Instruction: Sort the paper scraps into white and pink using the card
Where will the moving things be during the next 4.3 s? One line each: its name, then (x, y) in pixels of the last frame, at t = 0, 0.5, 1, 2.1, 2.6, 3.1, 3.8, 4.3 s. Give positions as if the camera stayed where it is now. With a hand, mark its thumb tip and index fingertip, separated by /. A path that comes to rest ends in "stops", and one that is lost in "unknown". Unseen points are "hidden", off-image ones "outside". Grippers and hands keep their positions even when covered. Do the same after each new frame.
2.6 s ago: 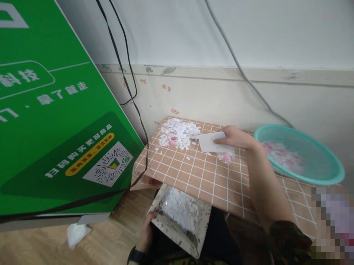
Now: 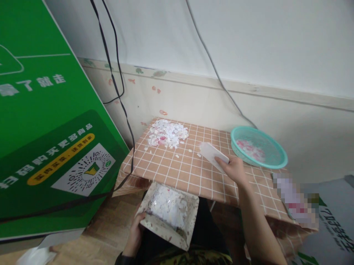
white card: (213, 156) (211, 155) (203, 154) (184, 191) (188, 158) (189, 163) (183, 167) (183, 167)
square speckled tray: (168, 213) (168, 214) (168, 213) (174, 204) (174, 205) (173, 205) (170, 205) (168, 205)
left hand: (144, 211)/(146, 206) (144, 211)/(146, 205) (144, 211)/(146, 206) (152, 204)/(152, 196) (151, 204)/(152, 196) (150, 204)/(151, 196) (147, 202)/(148, 199) (145, 201)/(146, 201)
right hand: (217, 158)/(217, 162) (215, 158)/(214, 160) (206, 157)/(203, 155) (189, 195)/(182, 190) (192, 160)/(189, 158) (193, 165)/(189, 165) (187, 167)/(183, 167) (186, 168)/(182, 166)

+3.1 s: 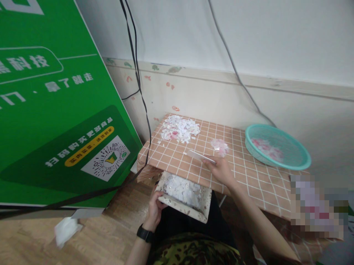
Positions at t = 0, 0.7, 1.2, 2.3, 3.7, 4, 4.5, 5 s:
white card: (201, 157) (195, 160) (195, 161) (171, 145) (201, 143) (199, 142) (198, 140) (196, 138)
square speckled tray: (184, 196) (181, 195) (179, 195) (161, 188) (171, 194) (183, 207) (182, 203) (182, 203)
left hand: (163, 191)/(163, 185) (160, 189)/(161, 187) (158, 189)/(158, 189) (140, 188)/(141, 189) (150, 194)/(151, 196) (158, 201)/(160, 196) (159, 198)/(161, 191) (159, 199)/(160, 192)
right hand: (205, 160)/(201, 159) (199, 161)/(194, 160) (198, 162)/(193, 160) (174, 146)/(174, 149) (203, 144)/(204, 146) (201, 142)/(206, 149) (200, 140)/(200, 141) (199, 139)/(200, 141)

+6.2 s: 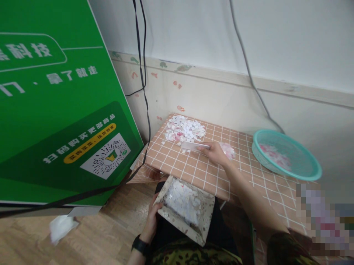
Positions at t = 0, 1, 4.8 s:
white card: (194, 147) (200, 155) (191, 163)
square speckled tray: (185, 208) (185, 208) (170, 197)
left hand: (160, 202)/(163, 194) (161, 202)/(163, 192) (147, 193)/(148, 194)
right hand: (199, 148)/(197, 149) (204, 154)/(204, 157) (196, 167)/(194, 167)

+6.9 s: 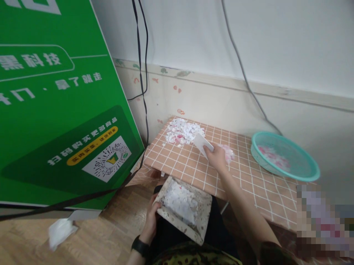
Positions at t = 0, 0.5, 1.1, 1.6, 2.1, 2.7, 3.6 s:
white card: (202, 145) (196, 134) (187, 133) (184, 140) (191, 139) (191, 141) (204, 136)
square speckled tray: (183, 208) (184, 210) (187, 214) (191, 217) stops
left hand: (160, 201)/(161, 195) (159, 204)/(159, 195) (160, 206)/(162, 196) (165, 205)/(170, 202) (165, 204)/(167, 195) (164, 204)/(166, 195) (165, 204)/(168, 198)
right hand: (205, 146)/(204, 145) (199, 134)/(198, 134) (191, 134)/(189, 135) (189, 141)/(188, 140) (195, 141)/(194, 139) (196, 143)/(194, 140) (207, 137)/(206, 135)

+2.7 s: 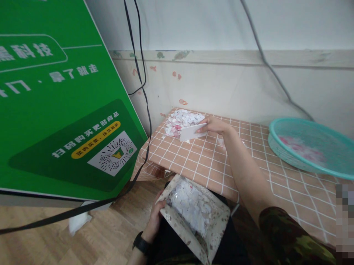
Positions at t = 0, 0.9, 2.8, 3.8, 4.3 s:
white card: (192, 132) (208, 125) (203, 128) (205, 130) (210, 128)
right hand: (198, 133)/(196, 130) (211, 127)/(211, 124) (205, 130)/(205, 126) (208, 130)/(207, 128) (213, 129)/(210, 126)

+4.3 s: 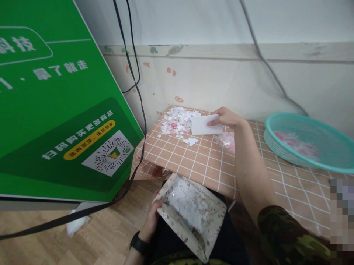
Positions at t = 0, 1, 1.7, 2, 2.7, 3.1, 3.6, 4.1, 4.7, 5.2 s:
white card: (206, 125) (207, 126) (208, 126) (204, 127) (200, 130) (199, 131) (196, 132) (197, 134) (192, 133) (196, 137)
right hand: (208, 126)/(206, 123) (210, 127)/(207, 124) (210, 127)/(208, 124) (208, 128)/(206, 126) (204, 131)/(203, 129) (203, 132)/(202, 130) (201, 133)/(198, 130) (201, 134)/(199, 132) (197, 134)/(194, 132) (201, 136)/(199, 135)

